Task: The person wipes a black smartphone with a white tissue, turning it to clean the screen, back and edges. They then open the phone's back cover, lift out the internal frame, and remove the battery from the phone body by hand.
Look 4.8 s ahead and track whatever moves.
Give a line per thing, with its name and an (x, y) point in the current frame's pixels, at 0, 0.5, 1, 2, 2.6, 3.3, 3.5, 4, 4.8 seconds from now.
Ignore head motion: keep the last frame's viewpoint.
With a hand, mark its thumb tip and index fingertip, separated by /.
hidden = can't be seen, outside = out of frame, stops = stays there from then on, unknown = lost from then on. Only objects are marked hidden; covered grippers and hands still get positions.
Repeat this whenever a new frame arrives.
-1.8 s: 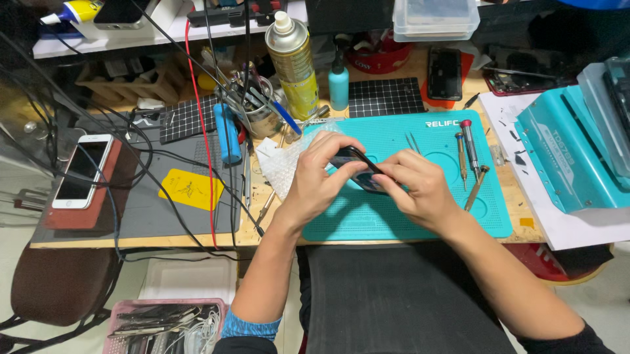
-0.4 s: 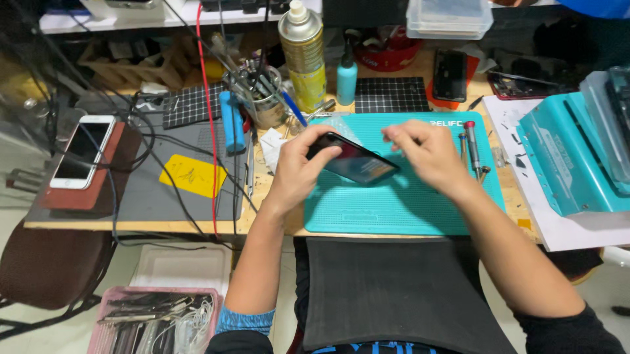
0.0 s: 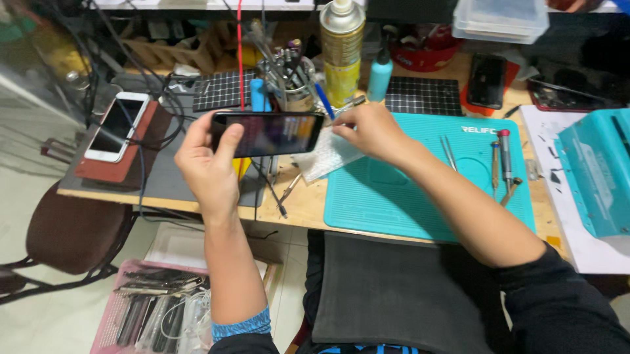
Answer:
black smartphone: (268, 134) (243, 130) (341, 139) (399, 154) (399, 157) (410, 167) (384, 162) (408, 162) (397, 160)
white tissue: (308, 160) (288, 169) (395, 95) hidden hidden (430, 149) (415, 167) (419, 136) (422, 149)
left hand: (241, 128)/(227, 113) (218, 127)/(205, 116) (328, 125)/(322, 107) (385, 138)/(393, 117) (386, 139)/(389, 121) (389, 146)/(398, 116) (370, 137)/(374, 127) (394, 131)/(405, 114) (374, 135)/(389, 117)
right hand: (331, 130)/(330, 125) (276, 132)/(267, 124) (413, 68)/(419, 79) outside unknown

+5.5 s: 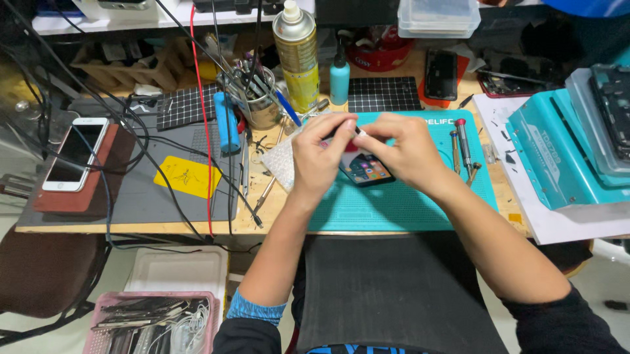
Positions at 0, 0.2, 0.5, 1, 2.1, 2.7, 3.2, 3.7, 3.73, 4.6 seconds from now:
black smartphone: (360, 159) (352, 158) (338, 155) (371, 130) (378, 158) (349, 161) (330, 150) (328, 151) (328, 151) (363, 128)
white tissue: (358, 132) (353, 135) (378, 166) (404, 89) (371, 130) (348, 130) (369, 175) (368, 173) (370, 173) (398, 182)
left hand: (347, 123)/(348, 116) (343, 125)/(342, 119) (319, 125)/(319, 125) (370, 160)/(326, 113) (402, 171)/(366, 129) (353, 157)/(317, 110) (333, 136)/(307, 116) (325, 134)/(301, 116) (323, 132)/(302, 116) (364, 132)/(336, 86)
right hand: (360, 145)/(362, 139) (351, 145)/(354, 140) (371, 168)/(373, 162) (396, 92)/(398, 87) (371, 136)/(384, 134) (342, 138)/(351, 135) (359, 177)/(368, 174) (360, 177)/(364, 168) (363, 178)/(365, 167) (395, 172)/(392, 160)

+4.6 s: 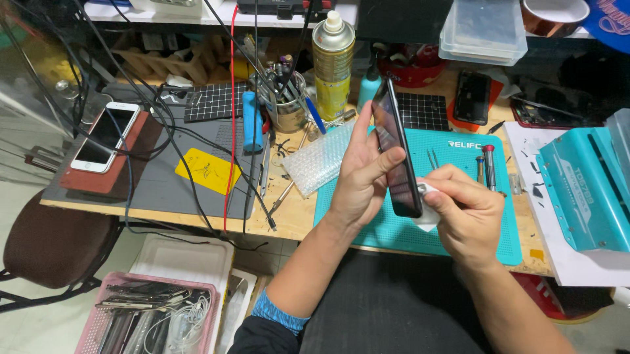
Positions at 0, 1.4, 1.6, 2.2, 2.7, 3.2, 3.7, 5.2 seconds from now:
black smartphone: (396, 148) (383, 148) (381, 152) (371, 152) (391, 167) (386, 162) (378, 148) (319, 165)
white tissue: (426, 206) (418, 170) (409, 169) (379, 175) (413, 109) (395, 141) (401, 147) (363, 101)
left hand: (398, 153)/(372, 102) (371, 131)/(373, 108) (346, 127)/(403, 116) (347, 138)/(393, 133) (371, 148)/(411, 144) (376, 132)/(390, 118) (364, 126)/(350, 98) (286, 140)/(324, 118)
right hand: (424, 196)/(422, 183) (413, 176)/(417, 168) (408, 179)/(411, 171) (391, 177)/(375, 170) (412, 116)/(410, 108) (399, 151)/(400, 141) (404, 142)/(406, 140) (376, 100)/(370, 95)

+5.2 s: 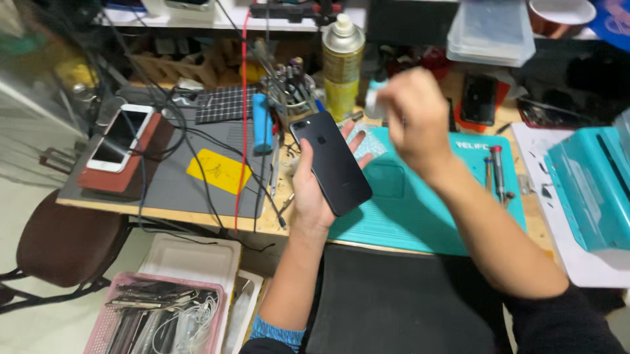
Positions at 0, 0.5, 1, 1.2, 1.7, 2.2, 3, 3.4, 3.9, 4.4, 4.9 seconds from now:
black smartphone: (331, 163) (322, 151) (324, 156) (352, 162) (379, 162) (375, 147) (395, 156) (418, 163) (393, 143) (391, 131) (378, 154)
white tissue: (375, 100) (360, 102) (344, 104) (338, 105) (367, 147) (357, 163) (388, 183) (417, 146) (409, 160) (430, 165) (407, 181)
left hand: (299, 139)/(335, 118) (281, 123)/(334, 106) (284, 132)/(339, 112) (317, 134)/(362, 121) (389, 176)/(396, 150) (379, 174)/(390, 142) (367, 128)/(409, 133) (401, 123)/(401, 116) (381, 116)/(385, 120) (394, 126)/(387, 113) (370, 127)/(388, 144)

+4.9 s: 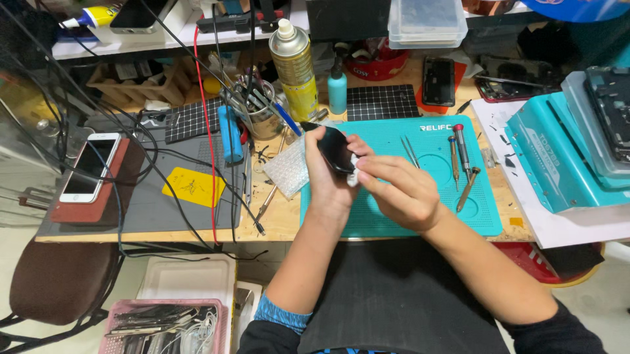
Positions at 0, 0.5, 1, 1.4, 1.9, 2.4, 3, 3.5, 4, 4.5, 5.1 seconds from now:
black smartphone: (333, 148) (345, 144) (365, 168) (363, 162) (375, 175) (386, 180) (388, 180) (371, 173) (393, 176) (393, 181) (384, 165)
white tissue: (353, 170) (369, 172) (374, 178) (380, 179) (386, 175) (387, 168) (386, 164) (396, 187) (409, 165) (387, 164) (399, 163)
left hand: (320, 123)/(341, 138) (339, 131)/(330, 116) (338, 135)/(357, 146) (360, 141)/(353, 123) (363, 154)/(369, 142) (375, 163)/(380, 155) (381, 158)/(381, 152) (363, 150)/(361, 144) (431, 195)/(377, 147) (405, 193)/(389, 149) (402, 182)/(375, 137)
right hand: (365, 175)/(364, 170) (377, 170)/(378, 159) (376, 178)/(379, 168) (378, 180)/(380, 171) (392, 175)/(387, 164) (394, 167)/(388, 164) (391, 161)/(390, 156) (399, 181)/(399, 180) (414, 164)/(413, 159) (391, 163)/(399, 161) (402, 163)/(398, 156)

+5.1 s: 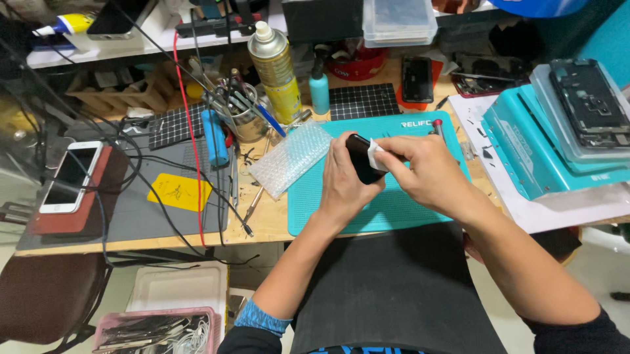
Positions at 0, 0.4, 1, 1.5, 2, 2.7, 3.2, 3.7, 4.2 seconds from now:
black smartphone: (364, 159) (364, 146) (349, 170) (348, 182) (344, 154) (298, 114) (298, 129) (312, 128) (350, 154)
white tissue: (377, 155) (373, 134) (349, 127) (364, 148) (355, 103) (336, 149) (318, 165) (324, 177) (335, 115)
left hand: (382, 175)/(354, 132) (383, 165)/(337, 110) (351, 153)/(378, 144) (355, 170)/(384, 151) (333, 119)/(348, 122) (255, 98)/(272, 91) (272, 101)/(301, 112) (275, 108)/(318, 82) (314, 124)/(356, 113)
right hand: (380, 155)/(376, 148) (378, 131)/(378, 124) (354, 131)/(354, 116) (368, 149)/(361, 141) (359, 104)/(356, 105) (345, 153)/(340, 151) (328, 168)/(326, 158) (337, 174)/(327, 166) (346, 121)/(334, 112)

